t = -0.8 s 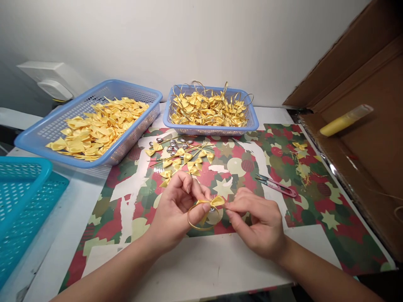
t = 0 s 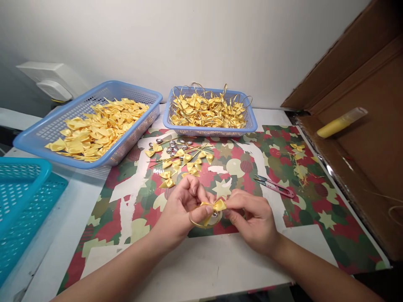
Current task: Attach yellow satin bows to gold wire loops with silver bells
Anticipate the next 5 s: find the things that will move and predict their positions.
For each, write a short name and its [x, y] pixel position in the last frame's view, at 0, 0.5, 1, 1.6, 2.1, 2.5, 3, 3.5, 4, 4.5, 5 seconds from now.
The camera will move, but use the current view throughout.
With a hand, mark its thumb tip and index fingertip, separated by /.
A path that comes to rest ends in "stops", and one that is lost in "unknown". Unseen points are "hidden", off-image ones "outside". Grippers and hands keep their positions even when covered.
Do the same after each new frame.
yellow satin bow with gold loop and silver bell: [214, 210] [212, 209] [212, 206] [212, 204] [213, 202] [214, 204] [213, 203] [213, 204] [214, 203] [214, 202] [215, 200]
left hand: [216, 205]/[194, 195] [215, 205]/[200, 193] [218, 201]/[199, 194] [216, 198]/[197, 194] [215, 198]/[196, 193] [218, 201]/[197, 196] [216, 200]/[197, 196] [215, 201]/[196, 196] [215, 201]/[194, 197] [212, 199]/[191, 196] [208, 202]/[189, 210]
right hand: [225, 208]/[221, 216] [222, 205]/[219, 211] [230, 204]/[222, 211] [233, 203]/[222, 208] [231, 203]/[221, 210] [228, 203]/[220, 211] [232, 202]/[222, 206] [232, 202]/[221, 208] [222, 203]/[218, 210] [220, 203]/[217, 210] [224, 213]/[217, 207]

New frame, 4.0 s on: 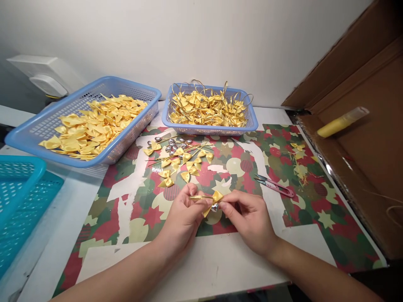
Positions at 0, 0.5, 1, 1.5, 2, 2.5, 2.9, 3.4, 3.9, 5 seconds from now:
yellow satin bow with gold loop and silver bell: [213, 203] [213, 202] [215, 200] [219, 205] [218, 183] [223, 169] [224, 181] [226, 187] [227, 189] [224, 173]
left hand: [215, 201]/[193, 197] [212, 198]/[190, 196] [208, 202]/[188, 211] [212, 207]/[196, 217] [216, 183]/[194, 181] [223, 167]/[204, 164] [227, 179]/[209, 170] [227, 185]/[211, 175] [226, 189]/[211, 176] [220, 175]/[201, 170]
right hand: [222, 203]/[218, 210] [220, 203]/[217, 210] [225, 213]/[217, 207] [229, 206]/[222, 209] [261, 190]/[256, 197] [278, 171]/[270, 174] [243, 180]/[243, 183] [239, 188]/[235, 188] [235, 192]/[241, 195] [268, 188]/[262, 196]

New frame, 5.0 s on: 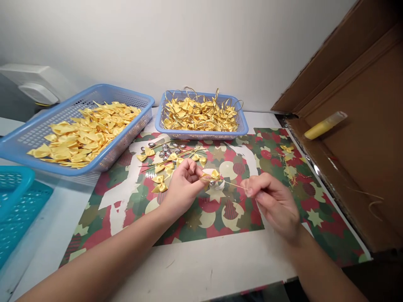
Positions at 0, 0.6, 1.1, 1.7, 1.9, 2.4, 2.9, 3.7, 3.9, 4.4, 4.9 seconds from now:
yellow satin bow with gold loop and silver bell: [215, 177] [216, 179] [215, 182] [216, 178] [217, 178] [219, 179] [220, 180] [220, 180] [220, 180] [221, 182] [222, 183]
left hand: [212, 179]/[194, 174] [215, 179]/[196, 175] [215, 180]/[195, 178] [215, 175]/[211, 177] [214, 177]/[214, 174] [218, 184]/[216, 178] [218, 182]/[212, 181] [215, 181]/[210, 186] [216, 181]/[210, 187] [216, 180]/[210, 185] [218, 181]/[213, 179]
right hand: [256, 190]/[250, 198] [237, 216]/[222, 226] [278, 209]/[268, 219] [233, 210]/[234, 220] [242, 194]/[238, 202] [249, 176]/[247, 183] [231, 190]/[228, 198] [228, 191]/[225, 200] stops

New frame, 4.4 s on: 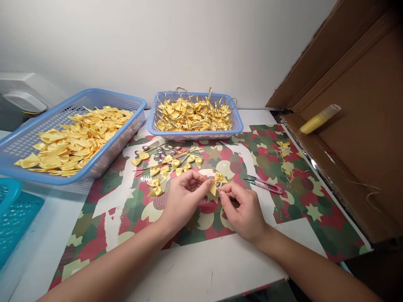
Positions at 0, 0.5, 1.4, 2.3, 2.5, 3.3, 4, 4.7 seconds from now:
left hand: [212, 181]/[206, 186] [214, 181]/[210, 180] [214, 179]/[210, 188] [207, 181]/[199, 193] [208, 182]/[201, 192] [210, 182]/[205, 192] stops

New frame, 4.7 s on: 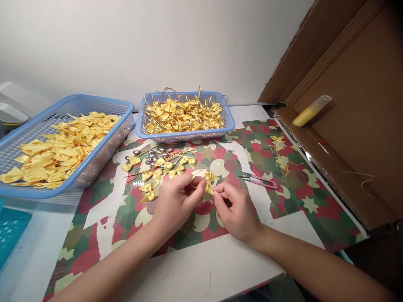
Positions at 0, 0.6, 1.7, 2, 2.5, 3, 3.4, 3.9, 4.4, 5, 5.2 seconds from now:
yellow satin bow with gold loop and silver bell: [210, 181] [210, 183] [211, 182] [211, 184] [209, 181] [208, 180] [210, 196] [211, 189] [212, 190] [208, 191] [209, 188]
left hand: [203, 182]/[201, 194] [203, 186]/[200, 202] [208, 184]/[206, 191] [210, 185]/[207, 190] [208, 182]/[204, 188] [202, 180]/[200, 186] [210, 190]/[208, 196] [203, 191]/[203, 197] [203, 191]/[204, 196] [201, 191]/[202, 196] [197, 186]/[205, 183]
right hand: [216, 194]/[217, 203] [212, 194]/[215, 204] [215, 190]/[213, 201] [215, 190]/[214, 201] [224, 190]/[218, 189] [228, 189]/[223, 188] [214, 188]/[210, 191] [258, 171]/[256, 171] [256, 172]/[254, 174] [255, 181]/[256, 186] [240, 186]/[238, 189]

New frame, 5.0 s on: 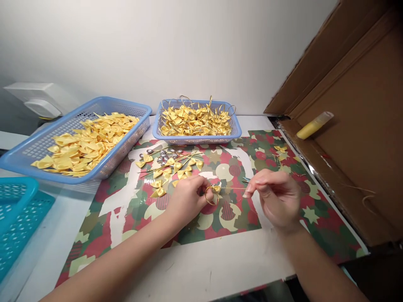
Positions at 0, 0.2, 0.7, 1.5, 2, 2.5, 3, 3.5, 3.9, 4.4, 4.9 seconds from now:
yellow satin bow with gold loop and silver bell: [215, 190] [215, 188] [210, 198] [223, 196] [215, 194] [213, 191] [209, 189] [210, 189] [212, 191] [211, 193] [212, 201]
left hand: [206, 191]/[207, 196] [203, 186]/[211, 184] [209, 170]/[211, 189] [222, 192]/[219, 201] [214, 186]/[212, 195] [214, 185]/[211, 183] [212, 182]/[207, 188] [210, 182]/[205, 192] [207, 183]/[203, 194] [206, 188]/[202, 200] [211, 193]/[207, 202]
right hand: [259, 183]/[260, 187] [246, 187]/[243, 189] [222, 175]/[221, 175] [216, 177]/[214, 175] [215, 185]/[215, 188] [217, 181]/[218, 187] [216, 180]/[218, 185] [216, 180]/[217, 185] [216, 180]/[218, 185] [214, 185]/[217, 189] [214, 189]/[217, 191]

